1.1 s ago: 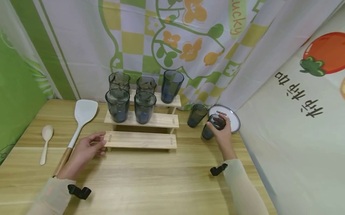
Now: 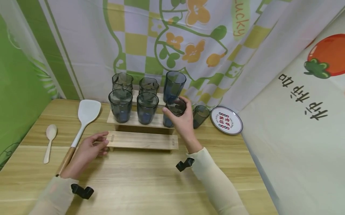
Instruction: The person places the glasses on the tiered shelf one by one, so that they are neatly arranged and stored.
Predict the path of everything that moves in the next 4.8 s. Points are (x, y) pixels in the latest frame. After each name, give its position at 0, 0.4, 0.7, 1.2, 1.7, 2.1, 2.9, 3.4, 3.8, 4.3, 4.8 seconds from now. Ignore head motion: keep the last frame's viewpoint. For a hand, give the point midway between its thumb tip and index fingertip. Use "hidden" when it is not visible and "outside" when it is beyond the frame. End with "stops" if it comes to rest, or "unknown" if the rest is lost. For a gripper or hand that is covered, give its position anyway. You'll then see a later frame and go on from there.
dark smoky-blue drinking glass: (200, 116) (200, 116) (200, 116) (200, 116) (200, 116) (199, 117) (199, 117) (201, 122) (200, 132) (171, 138) (148, 134)
right hand: (174, 103) (177, 106) (177, 107) (181, 106) (206, 104) (204, 109) (202, 110) (203, 115) (201, 123) (171, 130) (147, 128)

